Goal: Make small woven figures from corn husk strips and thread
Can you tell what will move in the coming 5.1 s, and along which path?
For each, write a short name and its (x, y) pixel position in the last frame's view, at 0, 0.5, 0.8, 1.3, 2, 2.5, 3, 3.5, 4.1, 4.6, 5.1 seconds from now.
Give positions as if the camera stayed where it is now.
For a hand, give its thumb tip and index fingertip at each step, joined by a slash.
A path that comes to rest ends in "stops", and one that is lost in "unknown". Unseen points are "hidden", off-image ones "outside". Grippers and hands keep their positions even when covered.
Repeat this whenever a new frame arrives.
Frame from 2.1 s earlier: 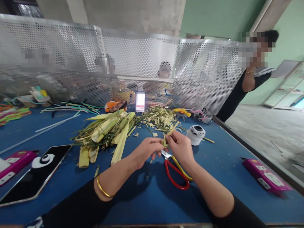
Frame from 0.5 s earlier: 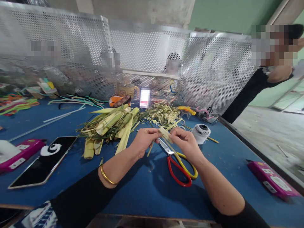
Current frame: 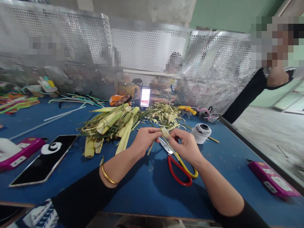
woven corn husk strips: (164, 132) (163, 133) (164, 133) (164, 133) (166, 134) (167, 135) (162, 134) (165, 134) (165, 135) (166, 135) (168, 141)
left hand: (163, 133)/(164, 132) (164, 135)/(165, 134) (165, 136)/(166, 134) (165, 135)/(166, 133) (166, 137)/(167, 136) (167, 137)/(167, 137) (165, 135)/(166, 135) (165, 137)/(165, 135) (166, 138)/(162, 136) (166, 139)/(163, 138) (166, 144)/(166, 142)
right hand: (169, 138)/(173, 143) (167, 135)/(163, 136) (167, 133)/(166, 138) (168, 134)/(167, 137) (172, 130)/(170, 127) (170, 132)/(169, 137) (165, 135)/(162, 136) (169, 133)/(167, 136) (168, 134)/(167, 137) (168, 135)/(168, 132) (166, 138)/(168, 142)

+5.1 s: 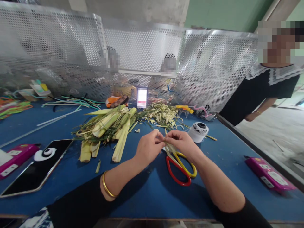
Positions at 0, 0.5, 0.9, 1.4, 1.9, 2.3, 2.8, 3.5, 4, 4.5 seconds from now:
woven corn husk strips: (166, 142) (171, 150) (171, 147) (171, 147) (162, 136) (161, 137) (159, 132) (157, 131) (160, 133) (162, 139)
left hand: (164, 145)/(164, 142) (171, 153)/(174, 156) (172, 150)/(175, 151) (174, 146)/(172, 151) (165, 134)/(164, 135) (164, 135)/(163, 136) (164, 136)/(162, 134) (160, 131)/(160, 131) (161, 131)/(162, 133) (165, 139)/(163, 143)
right hand: (164, 139)/(166, 142) (173, 127)/(174, 131) (179, 124)/(180, 127) (174, 125)/(176, 128) (169, 136)/(168, 140) (173, 130)/(169, 130) (158, 145)/(154, 145) (166, 135)/(166, 137) (168, 133)/(166, 133) (168, 135)/(164, 138)

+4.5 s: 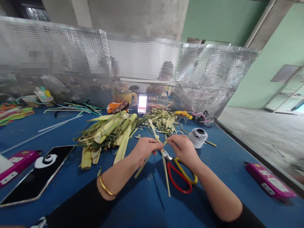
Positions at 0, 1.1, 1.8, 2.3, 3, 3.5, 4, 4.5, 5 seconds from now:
woven corn husk strips: (162, 145) (166, 153) (163, 146) (162, 142) (159, 140) (159, 139) (167, 147) (170, 152) (165, 147)
left hand: (165, 145)/(164, 149) (171, 154)/(170, 160) (167, 143)/(165, 149) (164, 142)/(163, 146) (164, 142)/(162, 140) (162, 143)/(163, 140) (173, 148)/(170, 151) (169, 153)/(168, 158) (169, 156)/(170, 163)
right hand: (169, 141)/(165, 144) (164, 145)/(166, 148) (167, 144)/(166, 148) (175, 135)/(172, 135) (161, 150)/(167, 157) (168, 140)/(168, 148) (165, 142)/(166, 146) (169, 138)/(169, 142) (164, 144)/(165, 149)

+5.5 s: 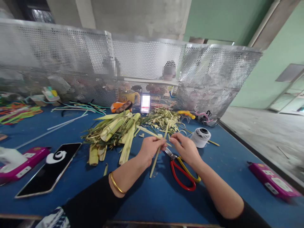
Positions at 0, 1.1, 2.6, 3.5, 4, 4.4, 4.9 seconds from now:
left hand: (167, 140)/(167, 143) (169, 142)/(171, 141) (165, 142)/(169, 144) (168, 142)/(166, 139) (168, 141)/(165, 138) (164, 141)/(165, 138) (172, 148)/(173, 148)
right hand: (170, 138)/(170, 142) (171, 140)/(170, 140) (170, 143)/(170, 146) (163, 148)/(160, 150) (166, 140)/(167, 145) (167, 147)/(160, 147) (171, 140)/(173, 145)

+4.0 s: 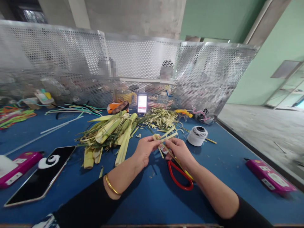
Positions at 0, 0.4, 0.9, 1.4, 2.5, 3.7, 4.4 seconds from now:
woven corn husk strips: (159, 139) (158, 139) (166, 141) (160, 140) (162, 140) (166, 143) (172, 155)
left hand: (164, 141)/(162, 138) (161, 141)/(162, 138) (169, 148)/(169, 148) (163, 142)/(160, 141) (165, 143)/(164, 143) (166, 147)/(169, 147) (176, 159)/(177, 160)
right hand: (163, 140)/(164, 145) (163, 148)/(157, 147) (168, 140)/(170, 145) (167, 141)/(166, 144) (170, 138)/(172, 148) (180, 130)/(178, 136) (169, 144)/(170, 147)

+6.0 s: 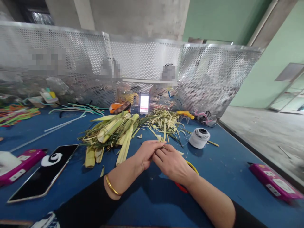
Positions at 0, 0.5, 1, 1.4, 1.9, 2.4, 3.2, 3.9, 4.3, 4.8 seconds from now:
woven corn husk strips: (163, 141) (159, 140) (158, 139) (160, 140) (167, 147) (166, 149) (169, 153) (169, 149) (163, 139) (164, 141)
left hand: (168, 144)/(166, 145) (166, 138)/(165, 142) (163, 138)/(163, 139) (163, 141)/(162, 141) (170, 143)/(170, 150) (170, 148)/(169, 153) (174, 149)/(173, 157) (171, 149)/(171, 153) (166, 142)/(168, 139) (167, 142)/(169, 143)
right hand: (155, 158)/(154, 160) (158, 163)/(156, 170) (165, 145)/(168, 149) (170, 144)/(174, 155) (167, 140)/(170, 147) (175, 135)/(177, 135) (174, 136)/(174, 138) (171, 137)/(175, 144) (162, 149)/(163, 153) (161, 152)/(167, 159)

